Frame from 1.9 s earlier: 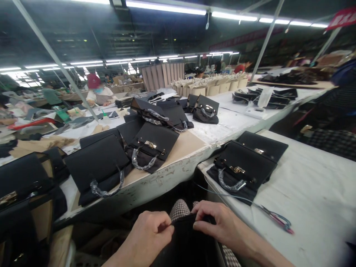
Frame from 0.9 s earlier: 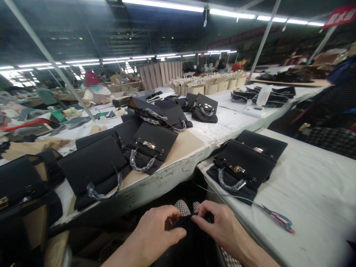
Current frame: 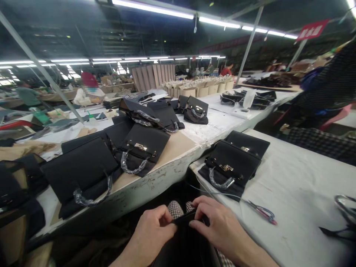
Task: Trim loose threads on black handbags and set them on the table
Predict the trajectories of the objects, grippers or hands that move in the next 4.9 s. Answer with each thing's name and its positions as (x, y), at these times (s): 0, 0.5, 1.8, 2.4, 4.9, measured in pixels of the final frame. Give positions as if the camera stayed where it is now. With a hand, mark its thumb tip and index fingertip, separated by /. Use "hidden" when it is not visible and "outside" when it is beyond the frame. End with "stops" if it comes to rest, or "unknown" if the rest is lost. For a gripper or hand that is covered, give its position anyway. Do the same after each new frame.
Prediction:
black handbag with black lining: (186, 243) (187, 250) (184, 242) (181, 245) outside
left hand: (176, 224)/(172, 229) (175, 230)/(172, 235) (174, 227)/(173, 231) (179, 219)/(181, 229) (209, 252)/(205, 249)
right hand: (193, 223)/(198, 224) (190, 229)/(191, 230) (186, 217)/(181, 219) (187, 217)/(183, 221) outside

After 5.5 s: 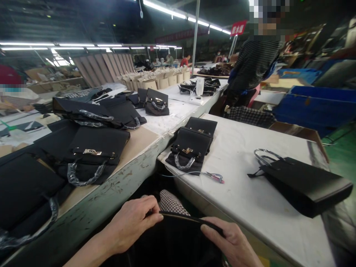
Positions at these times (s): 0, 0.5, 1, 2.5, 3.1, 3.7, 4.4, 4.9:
black handbag with black lining: (175, 245) (172, 243) (168, 244) (146, 253) (133, 250) (140, 250) (146, 259) (152, 262)
left hand: (161, 214)/(155, 220) (160, 214)/(154, 221) (159, 214)/(152, 222) (145, 224)/(136, 234) (131, 230)/(130, 225) (135, 226)/(136, 232) (140, 226)/(128, 246) (133, 227)/(137, 231)

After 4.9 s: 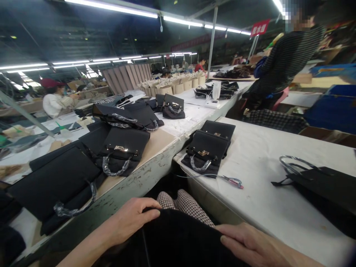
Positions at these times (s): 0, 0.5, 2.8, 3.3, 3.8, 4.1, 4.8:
black handbag with black lining: (178, 241) (174, 252) (176, 256) (173, 235) (156, 230) (151, 239) (151, 239)
left hand: (160, 212)/(163, 216) (154, 207)/(158, 217) outside/(149, 265) outside (115, 263)/(120, 250) outside outside
right hand: (219, 236)/(218, 254) (215, 245)/(213, 246) (232, 224)/(223, 220) (176, 212)/(176, 209) (162, 193)/(168, 200) (161, 193)/(168, 199) (163, 191)/(170, 198)

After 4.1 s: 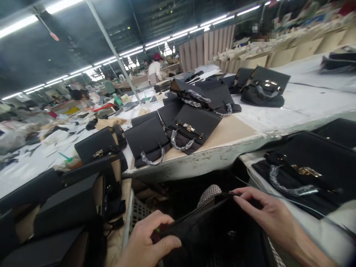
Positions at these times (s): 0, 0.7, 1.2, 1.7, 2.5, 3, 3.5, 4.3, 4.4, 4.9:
black handbag with black lining: (216, 236) (217, 236) (222, 233) (225, 232) (224, 234) (227, 237) (226, 235) (226, 235) (227, 233) (235, 226)
left hand: (178, 238)/(176, 234) (180, 231)/(175, 239) (183, 222)/(183, 226) (193, 218)/(188, 231) (192, 228)/(189, 229) (193, 235)/(187, 227) (195, 233)/(190, 228) (198, 228)/(188, 228) (202, 227)/(196, 226) (216, 209)/(211, 214)
right hand: (235, 197)/(240, 207) (238, 196)/(243, 207) (238, 197)/(244, 208) (240, 197)/(245, 209) (240, 198)/(245, 208) (240, 199)/(246, 210) (244, 198)/(248, 208) (241, 197)/(245, 209) (241, 197)/(245, 209) (245, 198)/(250, 211)

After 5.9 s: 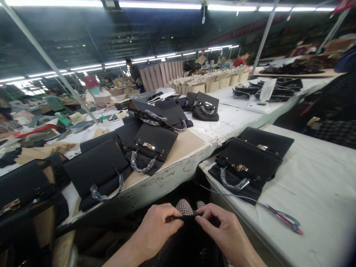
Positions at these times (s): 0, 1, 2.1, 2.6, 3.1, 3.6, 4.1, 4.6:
black handbag with black lining: (190, 243) (199, 244) hidden (215, 266) outside outside outside (219, 265)
left hand: (181, 221)/(186, 227) (194, 219)/(195, 228) unknown
right hand: (199, 216)/(206, 228) (201, 217)/(208, 207) unknown

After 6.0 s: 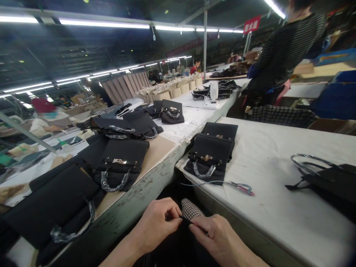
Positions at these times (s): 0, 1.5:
black handbag with black lining: (179, 247) (172, 247)
left hand: (179, 219)/(176, 226) (166, 227)/(164, 228)
right hand: (193, 223)/(202, 241) (175, 222)/(172, 231)

